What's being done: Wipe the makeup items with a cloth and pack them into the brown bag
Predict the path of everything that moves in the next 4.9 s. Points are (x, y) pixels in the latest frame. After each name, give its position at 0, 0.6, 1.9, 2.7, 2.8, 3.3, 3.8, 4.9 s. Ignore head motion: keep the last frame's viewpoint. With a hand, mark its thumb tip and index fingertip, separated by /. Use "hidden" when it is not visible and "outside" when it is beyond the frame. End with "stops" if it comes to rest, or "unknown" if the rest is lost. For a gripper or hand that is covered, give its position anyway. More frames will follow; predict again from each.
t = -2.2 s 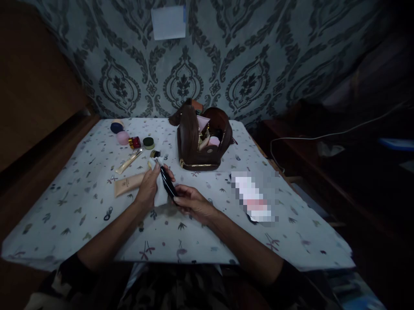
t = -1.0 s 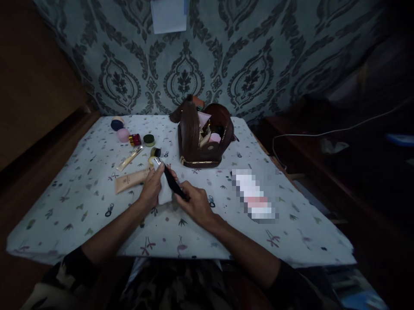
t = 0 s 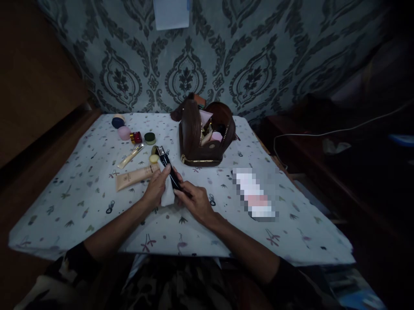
black cosmetic tube: (171, 172) (179, 197) (170, 166) (159, 176) (160, 177) (156, 179) (155, 169) (187, 180)
white wiping cloth: (168, 194) (159, 212) (175, 194) (155, 184) (153, 183) (149, 185) (161, 195) (172, 181)
left hand: (172, 164)/(175, 170) (188, 192)/(185, 206) (183, 174)/(183, 171) (148, 153)/(154, 164) (143, 152)/(151, 163) (136, 152)/(147, 168) (171, 172)/(174, 180) (182, 177)/(181, 186)
right hand: (174, 191)/(176, 195) (193, 172)/(186, 171) (183, 187)/(177, 187) (175, 195)/(173, 193) (175, 194)/(175, 191) (172, 192)/(173, 192) (176, 187)/(173, 188) (194, 174)/(191, 162)

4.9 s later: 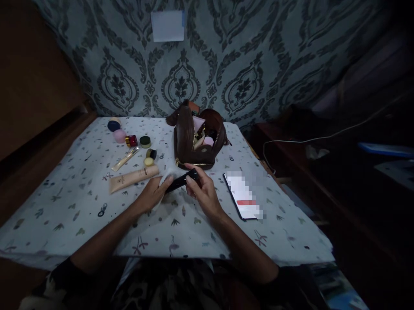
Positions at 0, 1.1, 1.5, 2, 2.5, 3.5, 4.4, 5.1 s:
black cosmetic tube: (180, 182) (166, 205) (176, 206) (240, 142) (235, 101) (206, 117) (199, 123) hidden
white wiping cloth: (166, 183) (162, 184) (165, 191) (192, 140) (204, 151) (204, 158) (207, 153) (207, 150)
left hand: (175, 179)/(174, 188) (179, 178)/(176, 195) (177, 164)/(172, 182) (195, 138)/(199, 138) (195, 149)/(200, 142) (186, 151)/(197, 152) (187, 155)/(199, 150) (184, 153)/(200, 147)
right hand: (186, 176)/(184, 165) (176, 185)/(169, 171) (170, 203)/(175, 169) (240, 138)/(243, 117) (231, 104)/(242, 83) (204, 122)/(203, 113) (203, 128)/(202, 126) (203, 115)/(202, 113)

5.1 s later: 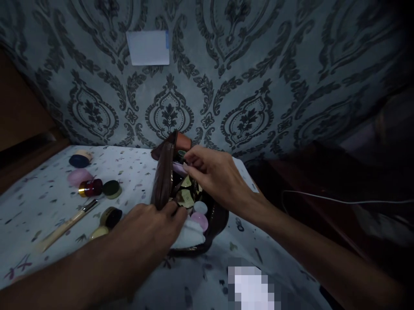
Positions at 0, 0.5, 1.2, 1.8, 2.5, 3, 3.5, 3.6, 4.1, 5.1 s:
white wiping cloth: (189, 235) (187, 233) (141, 261) (92, 290) outside (52, 297) outside outside outside outside
slim beige tube with silver cap: (67, 226) (67, 226) (67, 226) (73, 217) (49, 295) (79, 300) outside outside outside outside
left hand: (142, 246)/(177, 222) (154, 237)/(176, 225) (106, 276)/(144, 232) (62, 231)/(74, 216) outside/(54, 293) (41, 284)/(67, 239) (17, 305)/(42, 289) (16, 307)/(34, 298) (21, 280)/(20, 308) (23, 293)/(20, 307)
right hand: (184, 167)/(183, 164) (186, 172)/(177, 170) (196, 182)/(185, 174) outside outside/(68, 268) outside/(81, 281) outside outside outside outside

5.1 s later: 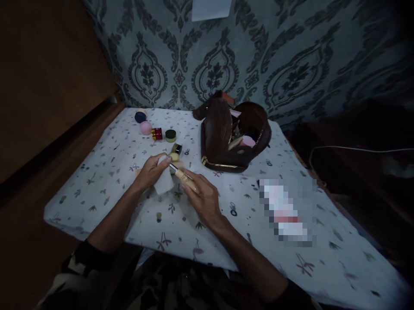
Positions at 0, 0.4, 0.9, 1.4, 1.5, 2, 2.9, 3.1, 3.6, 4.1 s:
right hand: (183, 184)/(181, 170) (188, 174)/(179, 186) (182, 180)/(183, 181) (183, 180)/(184, 177) (184, 178)/(184, 182) (183, 181)/(185, 178) (188, 174)/(184, 184) (179, 185)/(184, 178) (182, 183)/(183, 183) (181, 184)/(180, 185)

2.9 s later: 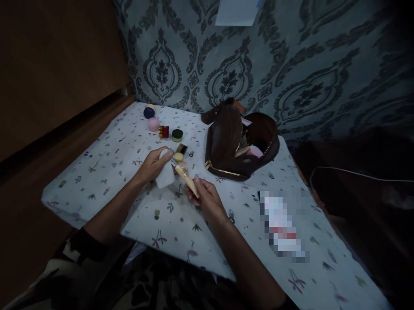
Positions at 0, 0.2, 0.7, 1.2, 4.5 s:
white wiping cloth: (165, 172) (164, 172) (165, 172) (166, 175) (194, 215)
left hand: (175, 151)/(169, 161) (175, 151)/(168, 160) (174, 152)/(167, 161) (174, 155)/(171, 158) (208, 185)/(195, 190)
right hand: (194, 175)/(187, 184) (184, 184)/(188, 178) (187, 183)/(187, 183) (185, 184)/(183, 184) (200, 216)/(197, 220)

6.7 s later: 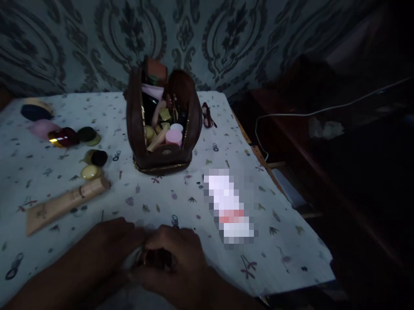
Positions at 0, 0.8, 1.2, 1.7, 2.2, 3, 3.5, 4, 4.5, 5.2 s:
white wiping cloth: hidden (84, 273) (101, 253) (107, 236) (82, 236) (131, 169) (134, 167) hidden hidden hidden
slim beige tube with silver cap: (148, 257) (159, 215) (159, 201) (163, 196) (152, 192) (173, 70) (147, 90) (147, 90) (145, 102) (143, 103)
right hand: (122, 281)/(145, 267) (211, 213)/(210, 201) (206, 179)/(211, 192) (206, 171)/(217, 189) (173, 216)/(163, 204) (166, 68)/(171, 82) (146, 87)/(153, 104) (151, 80)/(146, 86) (144, 98)/(150, 112) (146, 120)/(154, 131)

